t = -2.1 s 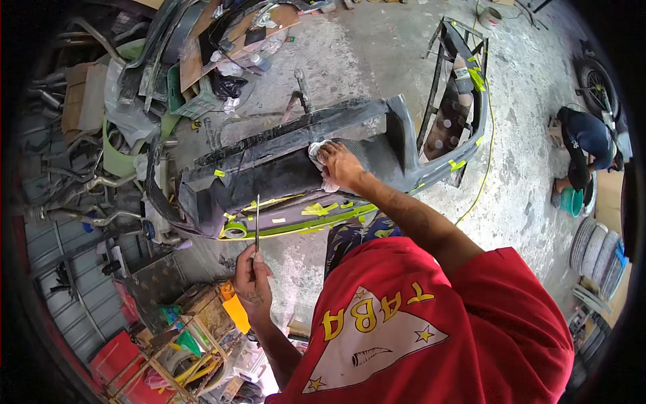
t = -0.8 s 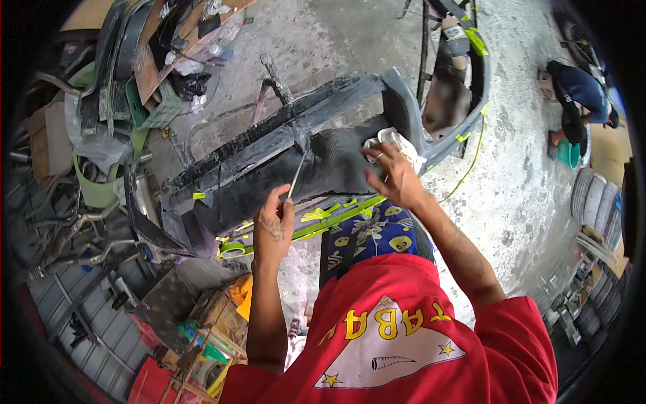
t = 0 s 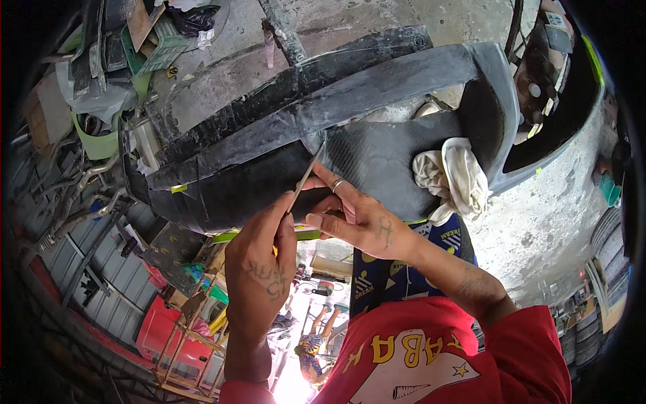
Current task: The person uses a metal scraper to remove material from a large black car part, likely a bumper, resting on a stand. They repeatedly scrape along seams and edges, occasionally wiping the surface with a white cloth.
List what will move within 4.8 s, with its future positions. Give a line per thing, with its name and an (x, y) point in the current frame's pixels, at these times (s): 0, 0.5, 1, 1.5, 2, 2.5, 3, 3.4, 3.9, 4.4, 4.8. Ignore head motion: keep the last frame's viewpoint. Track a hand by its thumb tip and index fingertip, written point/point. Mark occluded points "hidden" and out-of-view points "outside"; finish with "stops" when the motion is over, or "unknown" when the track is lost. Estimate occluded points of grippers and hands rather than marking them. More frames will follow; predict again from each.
thin metal scraper with dark handle: (302, 183) (299, 179) (294, 169) (292, 165) (291, 168) (293, 170) (296, 171) (295, 171) (295, 173) stops
left hand: (286, 218)/(287, 195) (282, 214)/(289, 187) (267, 202)/(281, 177) (267, 196)/(279, 170) (272, 202)/(283, 174) (273, 213)/(282, 175) (268, 214)/(280, 175) (273, 214)/(284, 182) (274, 209)/(284, 183) (273, 206)/(281, 184) (275, 211)/(281, 195)
right hand: (315, 223)/(313, 166) (310, 171)/(286, 174) (308, 159)/(280, 170) (305, 159)/(275, 160) (305, 158)/(275, 159) (306, 158)/(275, 156) (307, 160)/(282, 172) (307, 161)/(281, 170) (307, 161)/(286, 175) (309, 161)/(290, 172) (308, 163)/(292, 175)

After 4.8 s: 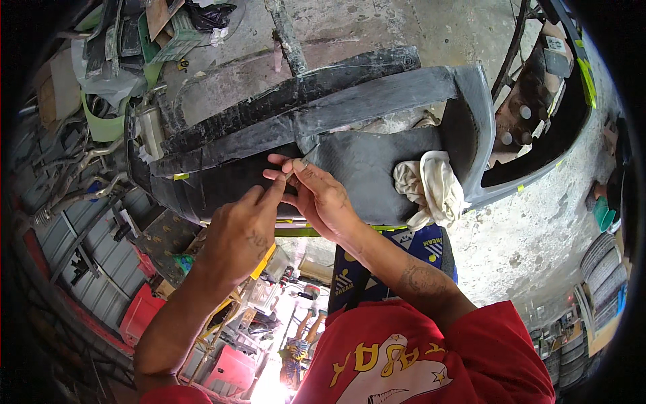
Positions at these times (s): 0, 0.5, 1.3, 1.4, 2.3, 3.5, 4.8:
thin metal scraper with dark handle: (290, 175) (293, 182) (296, 186) (296, 185) (291, 201) (368, 215) (296, 191)
left hand: (267, 204)/(274, 190) (281, 204)/(286, 188) (287, 211)/(289, 195) (287, 211)/(289, 196) (274, 238)/(276, 218) (331, 240)/(337, 226) (275, 223)/(281, 202)
right hand: (300, 163)/(285, 173) (298, 167)/(282, 169) (299, 170)/(281, 167) (299, 171)/(282, 166) (327, 192)/(323, 187) (453, 212)/(469, 200) (414, 208)/(433, 193)

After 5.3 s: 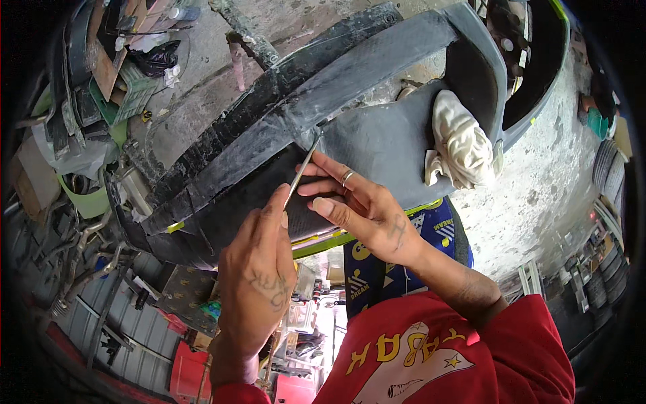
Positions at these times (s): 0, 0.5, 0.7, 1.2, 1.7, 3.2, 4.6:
thin metal scraper with dark handle: (298, 178) (295, 175) (296, 171) (294, 170) (293, 168) (301, 161) (314, 174)
left hand: (283, 221)/(284, 187) (280, 213)/(275, 182) (278, 223)/(274, 176) (272, 205)/(274, 181) (272, 211)/(273, 176) (278, 201)/(284, 180) (306, 217)/(306, 192)
right hand: (320, 207)/(315, 156) (319, 205)/(315, 154) (320, 205)/(317, 152) (321, 207)/(315, 149) (319, 210)/(315, 148) (354, 112)/(363, 116) (329, 132)/(355, 127)

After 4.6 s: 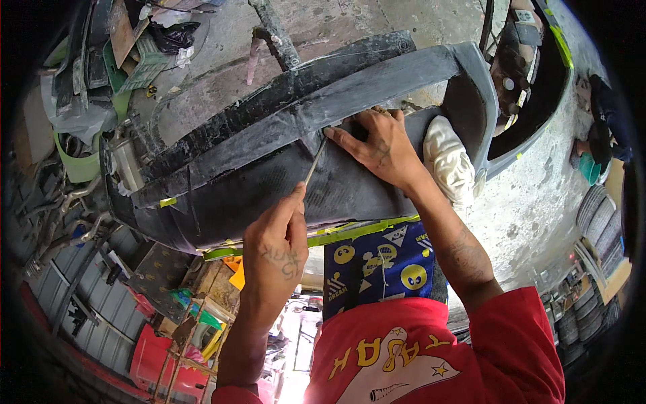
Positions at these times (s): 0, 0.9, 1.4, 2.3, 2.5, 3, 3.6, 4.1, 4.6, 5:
left hand: (298, 210)/(301, 187) (306, 213)/(306, 191) (313, 209)/(311, 187) (314, 210)/(311, 187) (314, 211)/(313, 191) (310, 209)/(309, 188) (312, 212)/(310, 190) (307, 203)/(309, 180) (297, 212)/(299, 188) (295, 208)/(298, 188)
right hand: (330, 137)/(353, 137) (357, 120)/(347, 122) (327, 134)/(343, 126) (333, 133)/(348, 128) (336, 130)/(348, 125) (339, 134)/(341, 124) (354, 118)/(351, 116) (339, 126)/(345, 118) (328, 163)/(349, 119) (324, 162)/(351, 121)

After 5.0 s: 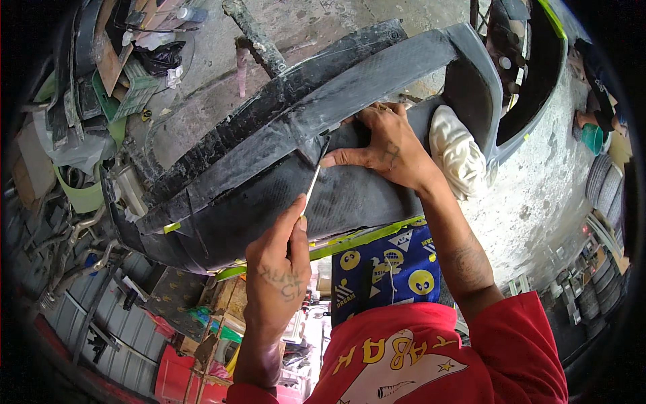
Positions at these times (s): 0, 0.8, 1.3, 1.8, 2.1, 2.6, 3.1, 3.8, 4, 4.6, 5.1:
thin metal scraper with dark handle: (311, 188) (299, 173) (305, 183) (314, 190) (315, 183) (324, 184) (322, 181) (321, 184) (322, 182) (320, 185) (323, 187)
left hand: (301, 222)/(301, 201) (280, 198)/(286, 180) (295, 219)/(295, 201) (307, 223)/(305, 203) (308, 222)/(307, 200) (321, 223)/(317, 201) (319, 219)/(316, 197) (319, 219)/(315, 197) (319, 216)/(315, 194) (316, 221)/(312, 201) (318, 220)/(315, 201)
right hand: (326, 169)/(349, 122) (316, 169)/(340, 132) (320, 172)/(342, 129) (329, 169)/(350, 124) (330, 160)/(350, 126) (342, 127)/(348, 127) (332, 138)/(345, 129) (339, 129)/(344, 130) (348, 124)/(345, 123) (354, 122)/(350, 117) (351, 129)/(351, 127)

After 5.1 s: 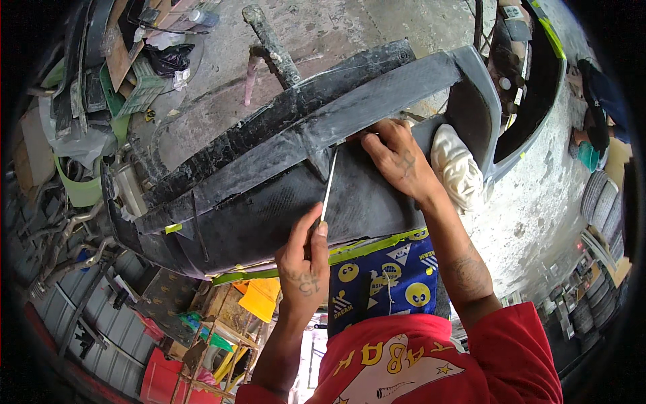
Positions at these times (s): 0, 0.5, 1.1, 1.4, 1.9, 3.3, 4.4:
thin metal scraper with dark handle: (327, 198) (321, 208) (311, 202) (319, 205) (296, 219) (313, 216) (372, 214)
white cloth: (457, 169) (457, 169) (457, 169) (414, 163) (364, 161) (432, 167) (444, 172)
left hand: (320, 230)/(318, 211) (315, 241)/(313, 216) (301, 240)/(299, 216) (302, 248)/(302, 226) (283, 264)/(279, 240) (306, 259)/(302, 232) (360, 258)/(358, 232)
right hand: (357, 143)/(356, 141) (378, 152)/(375, 141) (449, 193)/(460, 154) (404, 200)/(407, 164) (366, 214)/(348, 187) (430, 195)/(425, 180) (406, 220)/(400, 208)

